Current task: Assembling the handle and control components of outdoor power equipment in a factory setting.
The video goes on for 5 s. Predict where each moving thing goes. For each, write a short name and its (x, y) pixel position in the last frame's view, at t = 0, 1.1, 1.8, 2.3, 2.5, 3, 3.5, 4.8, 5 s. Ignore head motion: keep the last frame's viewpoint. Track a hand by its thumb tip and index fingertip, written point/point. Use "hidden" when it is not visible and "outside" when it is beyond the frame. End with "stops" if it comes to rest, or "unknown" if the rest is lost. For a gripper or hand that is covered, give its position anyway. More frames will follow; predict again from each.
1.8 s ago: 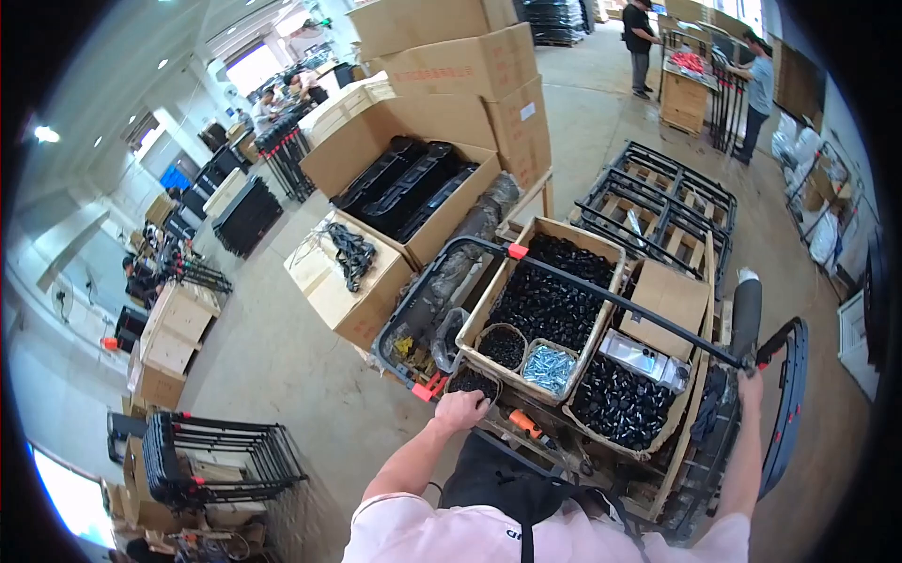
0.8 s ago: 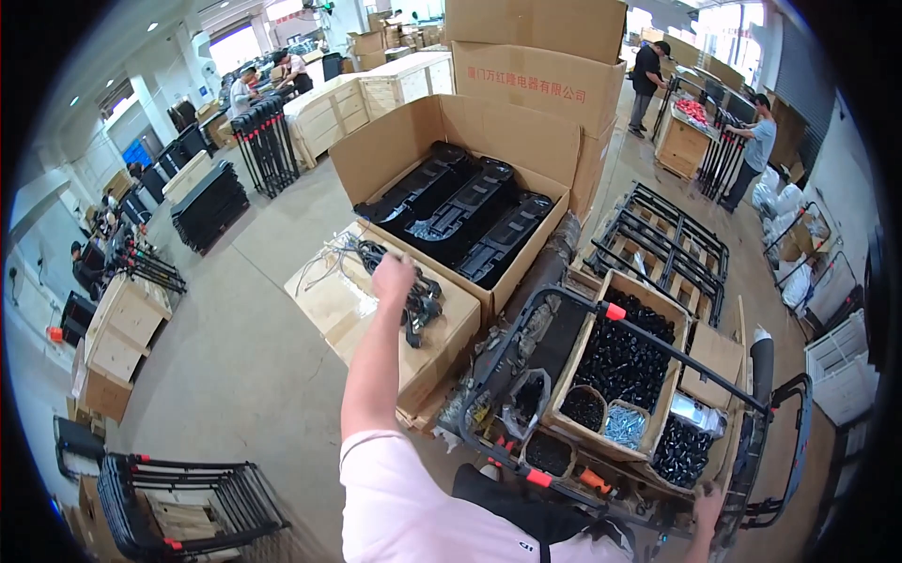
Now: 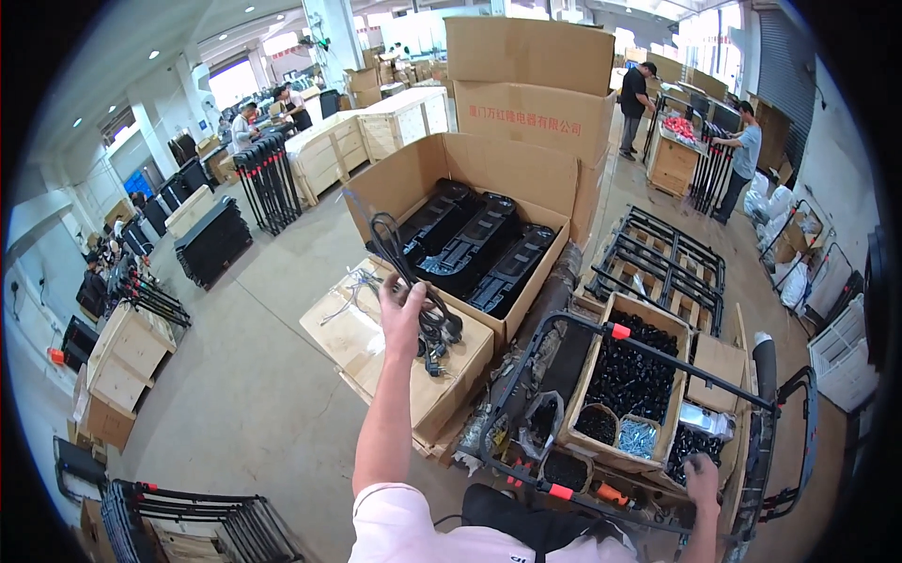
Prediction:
black power cord with colored wire ends: (402, 270) (644, 530) outside outside outside outside outside stops
left hand: (414, 282)/(414, 279) (633, 528)/(625, 543) (485, 546)/(490, 524) (524, 528)/(523, 511) (515, 536)/(523, 537) (508, 531)/(525, 525) (510, 528)/(528, 527) (546, 540)/(541, 537) (550, 540)/(552, 539)
right hand: (689, 466)/(689, 462) (707, 392)/(705, 406) (638, 503)/(619, 530) outside outside outside (554, 562)/outside (568, 543)/(559, 541) (565, 548)/(555, 544)

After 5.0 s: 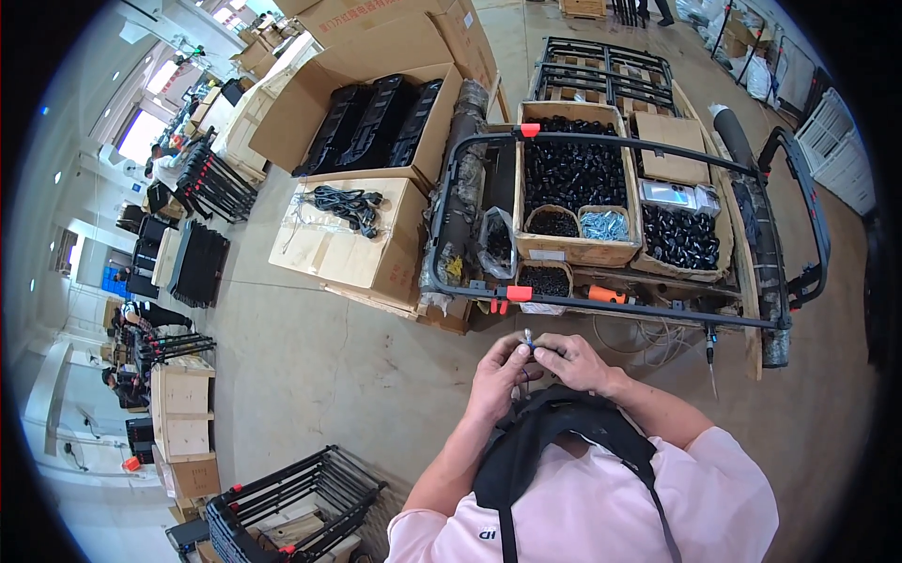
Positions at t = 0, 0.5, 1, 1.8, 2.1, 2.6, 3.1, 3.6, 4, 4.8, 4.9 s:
black power cord with colored wire ends: (533, 363) (531, 375) (509, 362) (488, 345) (480, 342) (485, 341) (482, 338) (476, 339) (474, 332) (467, 328) (469, 326)
left hand: (521, 347)/(527, 346) (520, 362)/(526, 354) (473, 328)/(477, 327) (475, 308)/(481, 310) (472, 305)/(476, 313) (474, 306)/(478, 312) (472, 305)/(477, 312) (472, 308)/(476, 315) (463, 305)/(467, 312) (467, 351)/(475, 355) (465, 349)/(474, 352)
right hand: (540, 352)/(533, 352) (531, 372)/(528, 371) (511, 369)/(519, 373) (490, 353)/(495, 353) (481, 351)/(488, 356) (479, 349)/(488, 358) (475, 341)/(480, 353) (468, 341)/(472, 355) (469, 334)/(470, 348) (468, 301)/(483, 304) (476, 284)/(495, 288)

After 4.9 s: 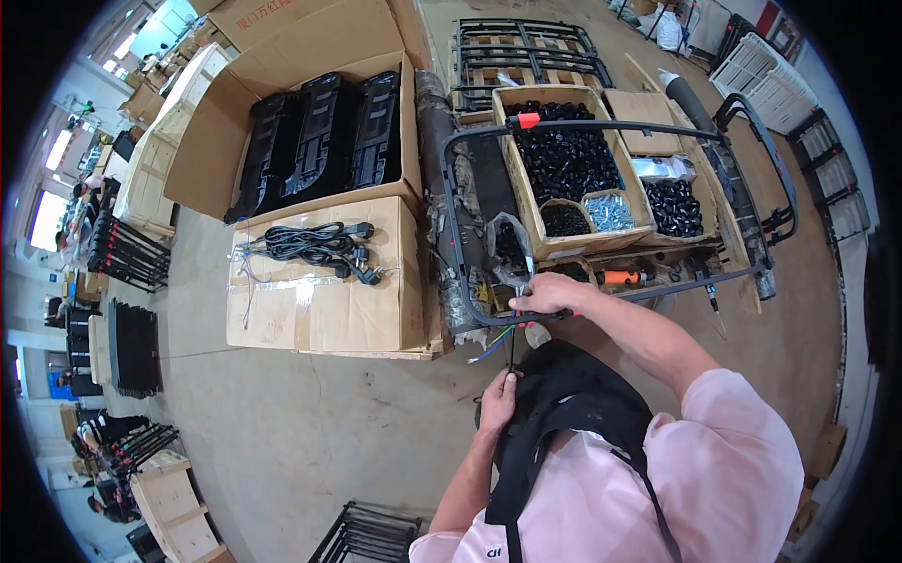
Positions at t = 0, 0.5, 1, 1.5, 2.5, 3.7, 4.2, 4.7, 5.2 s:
black power cord with colored wire ends: (512, 352) (504, 338) (492, 310) (493, 299) (502, 306) (502, 297) (503, 297) (507, 306) (499, 339)
small black cord clip: hidden hidden hidden hidden hidden (561, 333) (517, 334) (513, 337) (510, 337)
left hand: (512, 376)/(518, 375) (509, 368)/(515, 363) (509, 344)/(515, 342) (512, 337)/(519, 339) (518, 336)/(524, 336) (515, 331)/(519, 334) (510, 329)/(509, 333) (514, 339)/(520, 347) (509, 345)/(515, 348)
right hand: (516, 306)/(530, 304) (509, 247)/(502, 260) (484, 267)/(487, 276) (474, 270)/(481, 275) (512, 268)/(513, 266) (572, 331)/(563, 330) (519, 329)/(516, 327) (522, 341)/(520, 340) (514, 345)/(507, 334)

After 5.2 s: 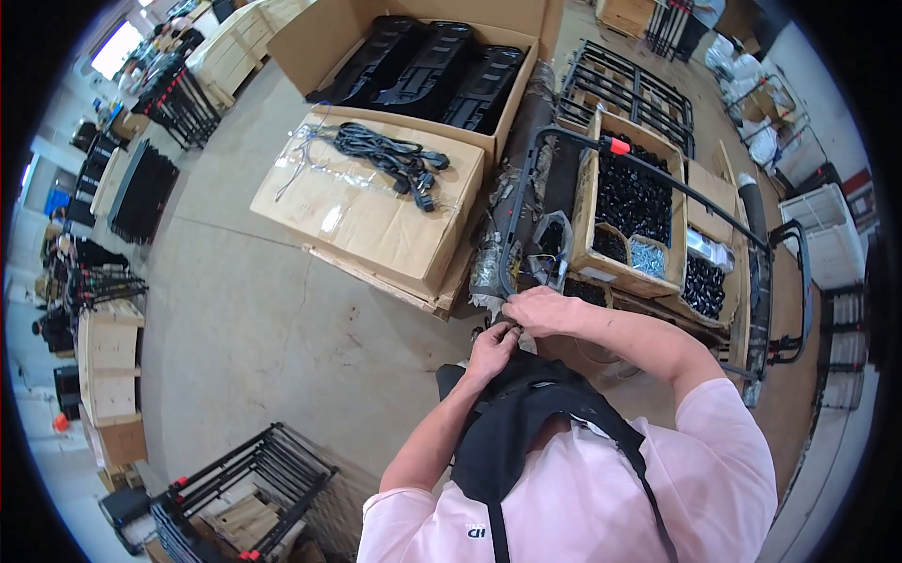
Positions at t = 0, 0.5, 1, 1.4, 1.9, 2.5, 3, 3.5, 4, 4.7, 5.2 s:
black power cord with colored wire ends: (510, 318) (521, 317) (517, 318) (518, 319) (527, 323) (529, 318) (522, 309) (505, 302) (518, 293) (537, 275) (535, 275)
red-handled pliers: (539, 302) (539, 302) (539, 302) (539, 302) (539, 302) (548, 344) (544, 351) (539, 348) (540, 357) (526, 346) (520, 341)
left hand: (515, 328)/(519, 334) (517, 327)/(521, 329) (514, 331)/(520, 332) (514, 329)/(520, 335) (514, 337)/(513, 333) (521, 336)/(527, 342) (521, 328)/(527, 334) (510, 327)/(513, 328) (522, 312)/(524, 321) (542, 286)/(525, 284) (542, 280)/(526, 280)
right hand: (523, 329)/(520, 317) (530, 323)/(526, 312) (526, 327)/(518, 321) (524, 326)/(521, 321) (534, 330)/(547, 314) (541, 365)/(547, 355) (545, 375)/(553, 343) (539, 375)/(548, 335) (529, 381)/(553, 334) (514, 368)/(538, 327) (509, 363)/(534, 326)

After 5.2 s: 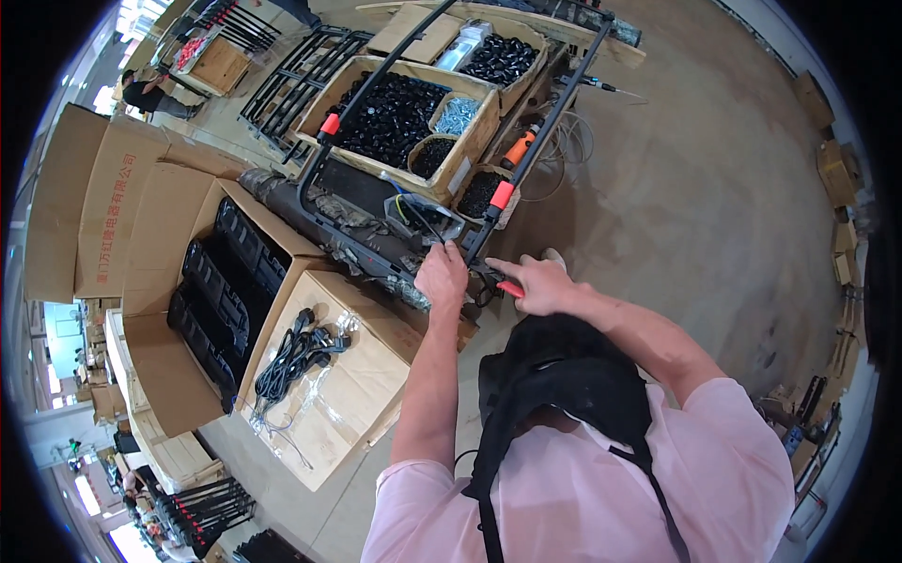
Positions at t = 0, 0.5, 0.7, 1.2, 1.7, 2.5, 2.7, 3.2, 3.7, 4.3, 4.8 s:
black power cord with colored wire ends: (444, 245) (442, 241) (444, 237) (440, 240) (493, 289) stops
red-handled pliers: (503, 284) (516, 268) (539, 247) (502, 249) (482, 243) stops
black vented plastic cover: (225, 289) (225, 289) (225, 289) (225, 289) (218, 287) (231, 236) (337, 196) (383, 220) (382, 222) (364, 218) (364, 218)
left hand: (449, 241)/(445, 257) (449, 240)/(445, 255) (450, 239)/(446, 255) (454, 246)/(448, 260) (252, 304)/(236, 311) (286, 304)/(285, 310) (401, 272)/(399, 275) (443, 280)/(416, 286) (441, 287)/(416, 289) (480, 185)/(477, 179) (495, 222)/(504, 203)
right hand: (524, 299)/(493, 262) (545, 281)/(536, 278) (549, 266)/(550, 263) (498, 270)/(503, 262) (507, 252)/(505, 254) (396, 161)/(394, 166) (373, 199)/(374, 202) (410, 225)/(414, 221) (410, 233)/(416, 228) (516, 108)/(518, 120) (576, 170)/(579, 178)

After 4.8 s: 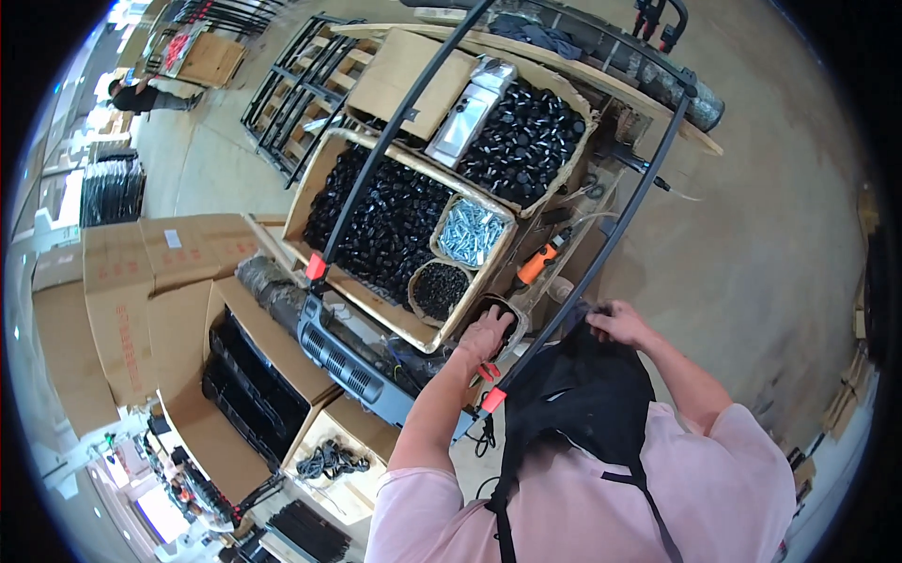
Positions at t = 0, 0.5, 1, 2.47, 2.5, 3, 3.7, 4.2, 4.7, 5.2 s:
orange pneumatic screwdriver: (538, 262) (534, 260) (545, 253) (481, 356) (479, 359) (465, 372) (338, 418) (337, 412) (337, 415) (383, 436)
handful of small black screws: hidden (490, 325) (487, 333) (459, 353) (460, 351) (461, 368) (426, 408) (431, 400) (431, 400) (435, 409)
left hand: (498, 341)/(509, 319) (499, 319)/(502, 320) (487, 312)/(495, 321) (434, 346)/(448, 341) (434, 346)/(448, 341) (433, 365)/(440, 355) (408, 401)/(414, 395) (416, 394)/(419, 384) (414, 395)/(417, 384) (417, 407)/(422, 399)
right hand: (587, 318)/(590, 323) (524, 266)/(527, 277) (534, 253)/(534, 251) (481, 363)/(450, 324) (481, 365)/(450, 326) (475, 375)/(445, 347) (353, 420)/(327, 399) (353, 415)/(333, 399) (354, 418)/(338, 406) (400, 439)/(370, 417)

